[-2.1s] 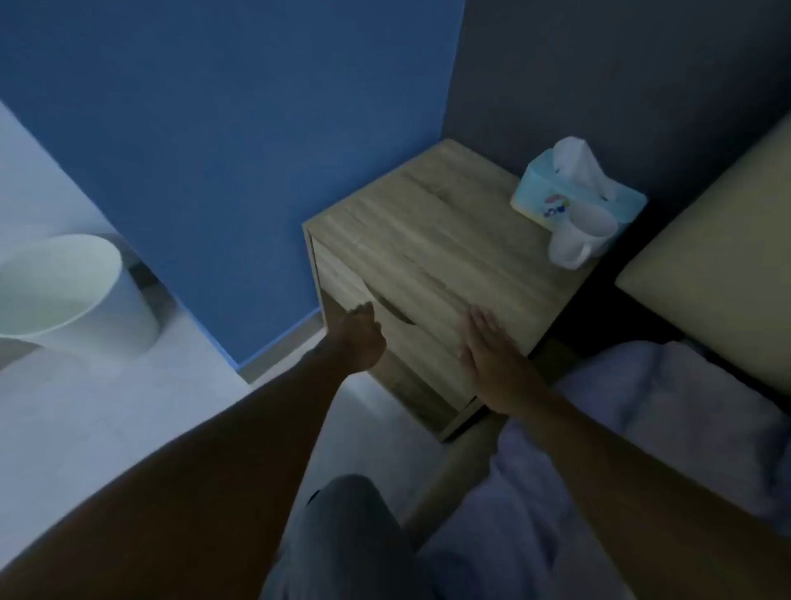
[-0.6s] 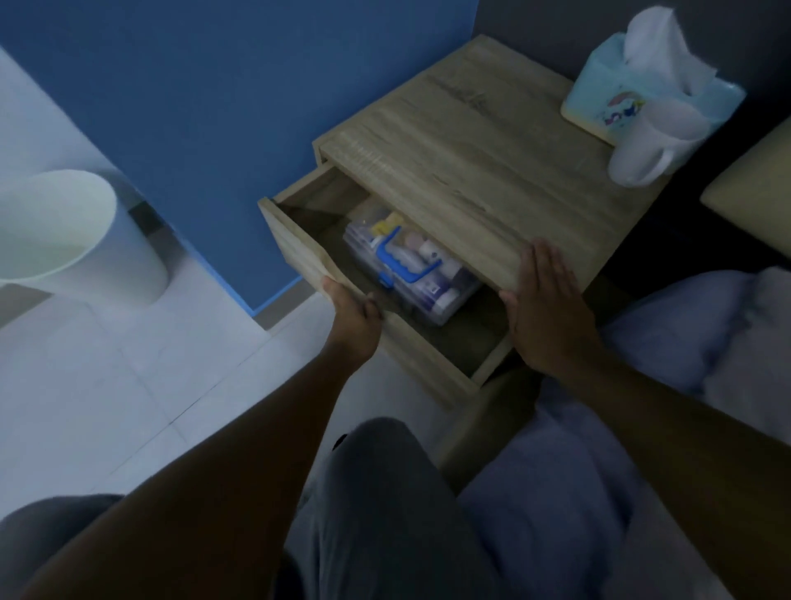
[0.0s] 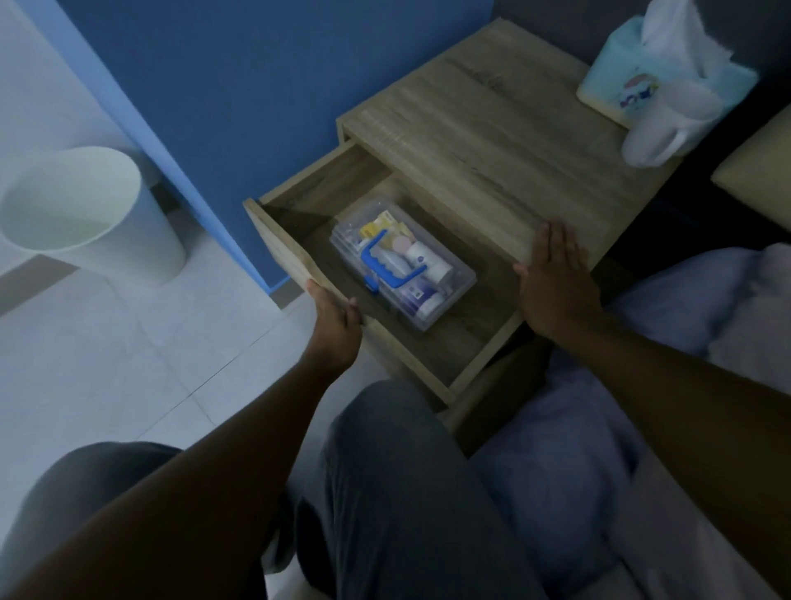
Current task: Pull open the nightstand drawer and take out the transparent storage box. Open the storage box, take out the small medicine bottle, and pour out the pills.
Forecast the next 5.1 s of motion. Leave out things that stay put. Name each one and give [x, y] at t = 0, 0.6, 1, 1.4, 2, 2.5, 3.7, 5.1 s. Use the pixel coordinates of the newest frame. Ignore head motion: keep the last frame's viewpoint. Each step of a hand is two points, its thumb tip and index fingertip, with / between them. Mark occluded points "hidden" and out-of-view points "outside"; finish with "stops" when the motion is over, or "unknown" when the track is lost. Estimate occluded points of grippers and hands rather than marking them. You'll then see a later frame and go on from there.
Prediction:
wooden nightstand drawer: [381, 287] [402, 275] stops
clear storage box with blue handle: [403, 264] [403, 264] [403, 260] [393, 252] [405, 90] [422, 87] [430, 75] [436, 76]
left hand: [358, 299]/[316, 271] [364, 236]/[347, 183] [375, 217]/[364, 221] [360, 205]/[350, 217] [338, 20]/[339, 20] [372, 19]/[367, 21] [403, 85]/[404, 106] [396, 140]/[410, 76]
right hand: [520, 263]/[550, 226] [411, 308]/[458, 242] [398, 317]/[457, 247] [392, 316]/[455, 234] [412, 157]/[492, 42] [426, 139]/[495, 53] [456, 113]/[479, 75] [509, 11]/outside

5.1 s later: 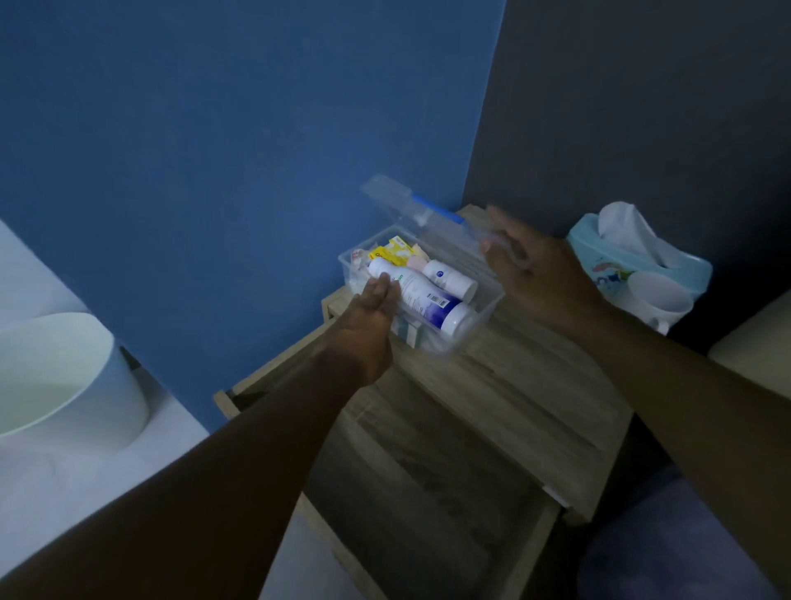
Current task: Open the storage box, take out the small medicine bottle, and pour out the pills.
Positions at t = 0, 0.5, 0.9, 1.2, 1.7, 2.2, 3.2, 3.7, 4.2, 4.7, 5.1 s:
small clear medicine bottle: hidden hidden hidden hidden hidden [422, 254] [576, 307] [570, 349] [557, 358] [527, 366] [523, 386]
pink bottle cap: [417, 264] [417, 264] [417, 264] [417, 264] [413, 262] [414, 246] [601, 291] [594, 344] [580, 345] [610, 345] [580, 413]
left hand: [381, 334]/[394, 276] [374, 333]/[394, 274] [367, 333]/[395, 277] [362, 335]/[395, 277] [370, 333]/[395, 275] [371, 333]/[394, 277] [562, 294]/[602, 305] [561, 318]/[596, 337] [541, 334]/[585, 359] [515, 363]/[528, 344] [543, 401]/[524, 369]
right hand: [485, 242]/[492, 204] [541, 232]/[549, 214] [521, 248]/[536, 217] [434, 250]/[429, 242] [412, 263]/[409, 255] [413, 252]/[411, 232] [592, 298]/[578, 283] [565, 320]/[575, 312] [560, 357]/[571, 351] [601, 356]/[600, 329] [569, 426]/[583, 410]

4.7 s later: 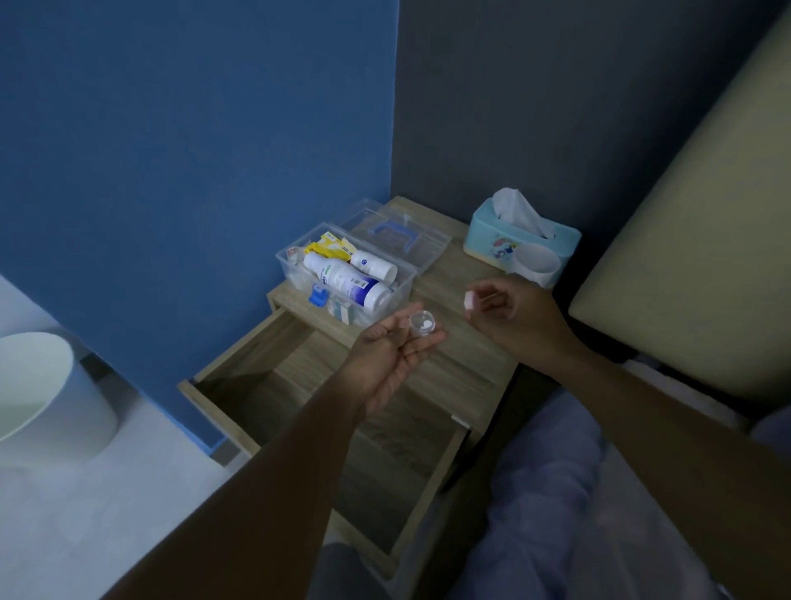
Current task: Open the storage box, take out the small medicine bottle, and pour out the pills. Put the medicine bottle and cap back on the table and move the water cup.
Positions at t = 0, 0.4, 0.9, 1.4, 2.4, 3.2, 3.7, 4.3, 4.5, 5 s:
small clear medicine bottle: [421, 324] [427, 342] [437, 346] [442, 338] stops
pink bottle cap: [470, 301] [467, 355] [472, 361] [479, 354] stops
white mug: [534, 266] [534, 266] [534, 266] [534, 266] [531, 263] [492, 270] [483, 296] [482, 299] [473, 299] [473, 299]
left hand: [410, 323]/[422, 308] [440, 349]/[429, 329] [439, 346]/[436, 329] [450, 344]/[435, 319] [427, 356]/[416, 327] [428, 356]/[417, 326] [426, 356]/[417, 325] [427, 356]/[416, 323] [420, 364]/[414, 329] [315, 311]/[302, 273]
right hand: [467, 309]/[467, 290] [462, 366]/[470, 353] [467, 372]/[473, 353] [471, 363]/[489, 334] [509, 269]/[558, 240] [471, 278]/[508, 244] [463, 305]/[497, 272] [458, 316]/[503, 272] [460, 296]/[503, 255] [405, 240]/[437, 237]

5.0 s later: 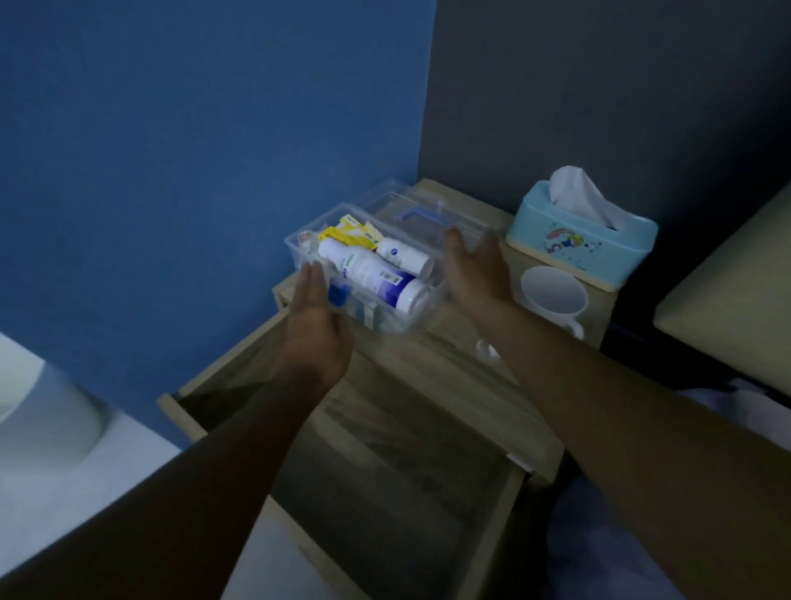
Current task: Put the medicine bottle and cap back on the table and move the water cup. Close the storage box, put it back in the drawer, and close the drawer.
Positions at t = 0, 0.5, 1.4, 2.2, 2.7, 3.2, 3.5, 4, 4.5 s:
left hand: [333, 313]/[318, 263] [340, 306]/[329, 250] [335, 316]/[318, 282] [332, 294]/[327, 289] [340, 290]/[327, 268] [348, 305]/[321, 266] [311, 270]/[288, 231] [330, 214]/[302, 208] [305, 222]/[277, 212]
right hand: [452, 224]/[488, 223] [481, 225]/[478, 233] [427, 299]/[429, 261] [418, 321]/[409, 269] [418, 322]/[410, 271] [419, 327]/[408, 269] [403, 296]/[415, 251] [417, 272]/[434, 265] [422, 299]/[422, 287]

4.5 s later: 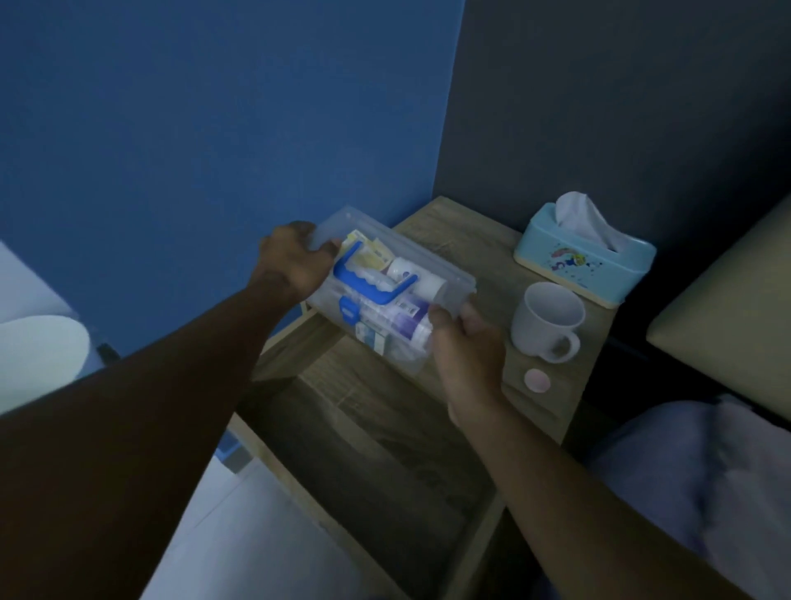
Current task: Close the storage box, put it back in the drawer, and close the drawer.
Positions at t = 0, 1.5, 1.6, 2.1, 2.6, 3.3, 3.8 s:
wooden nightstand drawer: [365, 439] [365, 439] [365, 439] [365, 439] [350, 452] [389, 411] [403, 396]
clear storage box with blue handle: [384, 288] [371, 438] [369, 442] [369, 442] [369, 442] [369, 442] hidden
left hand: [337, 235]/[311, 225] [330, 403]/[319, 371] [328, 410]/[318, 371] [307, 482]/[250, 439] [315, 482]/[286, 457] [389, 404]/[350, 392] [412, 377]/[372, 369]
right hand: [436, 306]/[437, 296] [406, 480]/[441, 440] [412, 478]/[445, 428] [505, 469]/[512, 416] [503, 459]/[509, 416] [507, 453]/[511, 416] [508, 452]/[511, 415]

